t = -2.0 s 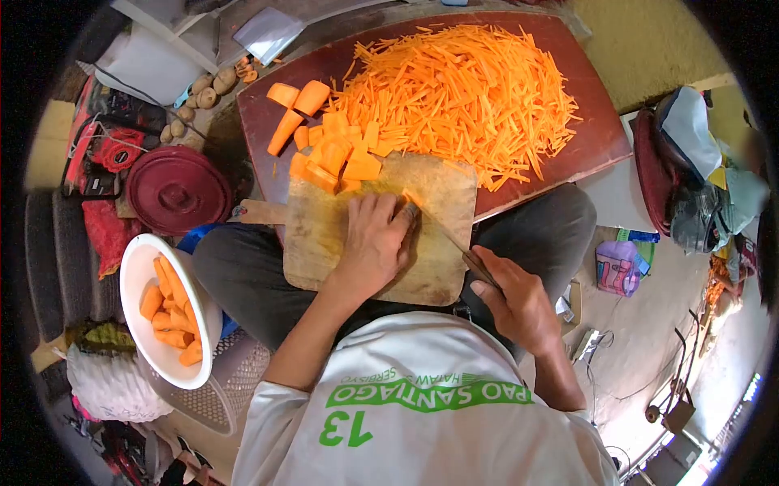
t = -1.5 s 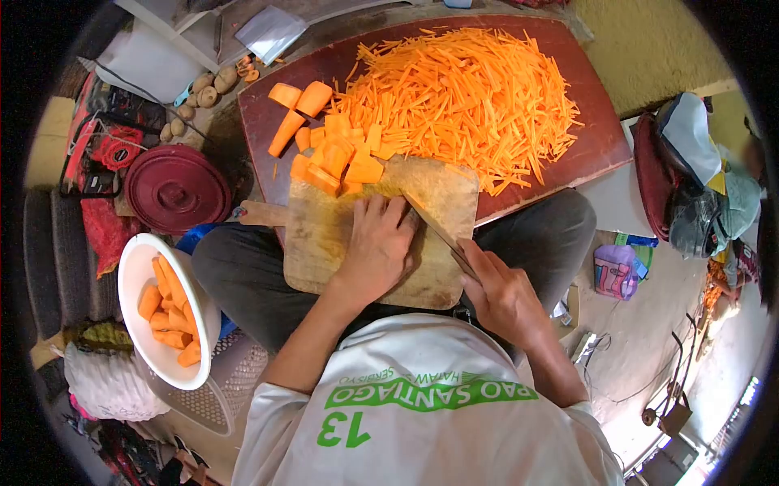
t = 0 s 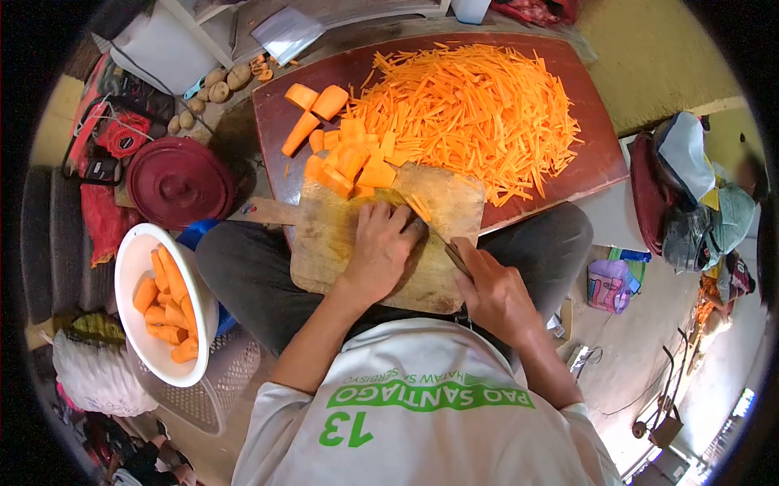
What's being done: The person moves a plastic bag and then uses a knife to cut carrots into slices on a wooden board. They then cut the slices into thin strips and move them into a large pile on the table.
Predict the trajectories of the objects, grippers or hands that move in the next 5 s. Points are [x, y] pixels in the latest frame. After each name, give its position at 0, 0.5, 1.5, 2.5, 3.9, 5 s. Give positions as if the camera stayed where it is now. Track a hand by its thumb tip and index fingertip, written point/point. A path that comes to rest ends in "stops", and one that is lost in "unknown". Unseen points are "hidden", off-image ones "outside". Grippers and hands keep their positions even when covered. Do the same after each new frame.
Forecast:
kitchen knife: [439, 238] [438, 234] [434, 241] [436, 243] [466, 221] [488, 184]
stack of carrot slices: [377, 174] [377, 174] [377, 174] [377, 174] [377, 174] [404, 151]
left hand: [411, 240]/[417, 223] [408, 245]/[413, 224] [401, 251]/[403, 227] [400, 246]/[403, 231] [389, 235]/[392, 224] [435, 162]/[429, 131]
right hand: [463, 277]/[460, 244] [464, 279]/[462, 245] [463, 284]/[458, 249] [465, 281]/[457, 249] [492, 254]/[489, 227] [511, 220]/[514, 195]

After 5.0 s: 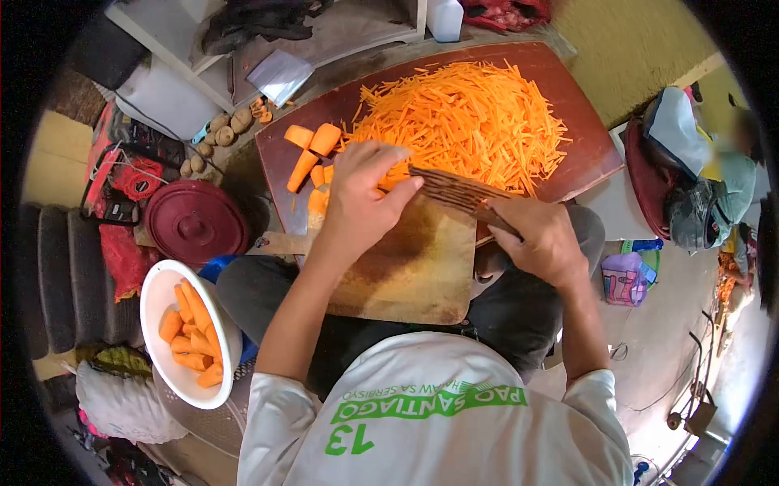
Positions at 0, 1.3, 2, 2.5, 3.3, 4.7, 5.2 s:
kitchen knife: [469, 197] [458, 239] [448, 263] [443, 260] [439, 262] [434, 259] [433, 265]
stack of carrot slices: [392, 177] hidden [415, 236] [421, 238] stops
left hand: [416, 184]/[406, 157] [404, 261]/[423, 239] [410, 273]/[416, 245] [411, 266]/[418, 249] [413, 267]/[422, 246] [409, 271]/[412, 252] [408, 271]/[411, 252]
right hand: [495, 228]/[494, 203] [480, 272]/[479, 248] [464, 305]/[463, 265] [459, 300]/[460, 265] [457, 302]/[455, 270] [455, 296]/[451, 263] [455, 303]/[452, 268]

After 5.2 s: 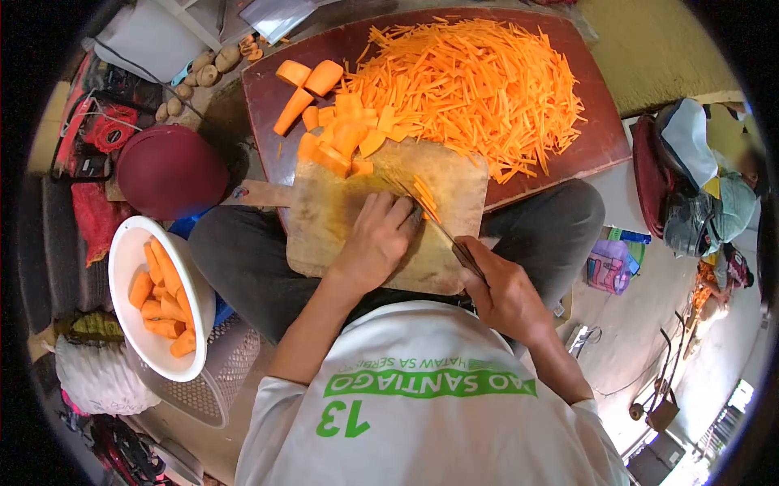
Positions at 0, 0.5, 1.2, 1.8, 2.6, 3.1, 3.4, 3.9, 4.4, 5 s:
kitchen knife: [443, 231] [437, 225] [437, 228] [425, 217] [428, 221] [430, 227] [432, 229] [446, 241] [485, 155] [476, 197]
left hand: [411, 234]/[416, 212] [411, 232]/[416, 212] [405, 232]/[411, 209] [405, 231]/[409, 211] [401, 229]/[403, 208] [396, 230]/[402, 209] [396, 233]/[401, 210] [388, 215]/[393, 206] [394, 216]/[398, 211] [391, 185]/[394, 167]
right hand: [464, 276]/[463, 237] [457, 269]/[456, 230] [458, 268]/[455, 235] [447, 257]/[443, 225] [449, 259]/[446, 225] [456, 265]/[449, 237] [454, 264]/[448, 237] [475, 273]/[467, 248] [513, 182]/[507, 160] [501, 239]/[495, 210]

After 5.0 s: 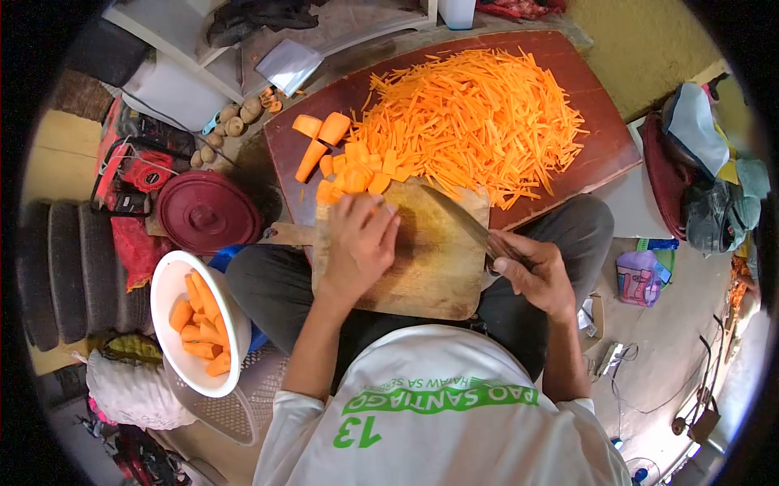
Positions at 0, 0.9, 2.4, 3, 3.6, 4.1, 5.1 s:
kitchen knife: [472, 226] [461, 241] [484, 270] [475, 275] [469, 273] [461, 259] [459, 265]
stack of carrot slices: hidden [349, 172] [440, 259] [443, 238] stops
left hand: [394, 222]/[393, 206] [354, 182]/[349, 156] [426, 266]/[439, 243] [432, 280]/[436, 255] [431, 266]/[440, 247] [431, 267]/[440, 247] [426, 273]/[432, 254]
right hand: [498, 262]/[492, 236] [479, 274]/[475, 244] [505, 307]/[504, 286] [489, 317]/[491, 279] [480, 317]/[486, 284] [472, 297]/[473, 270] [475, 300]/[471, 274]

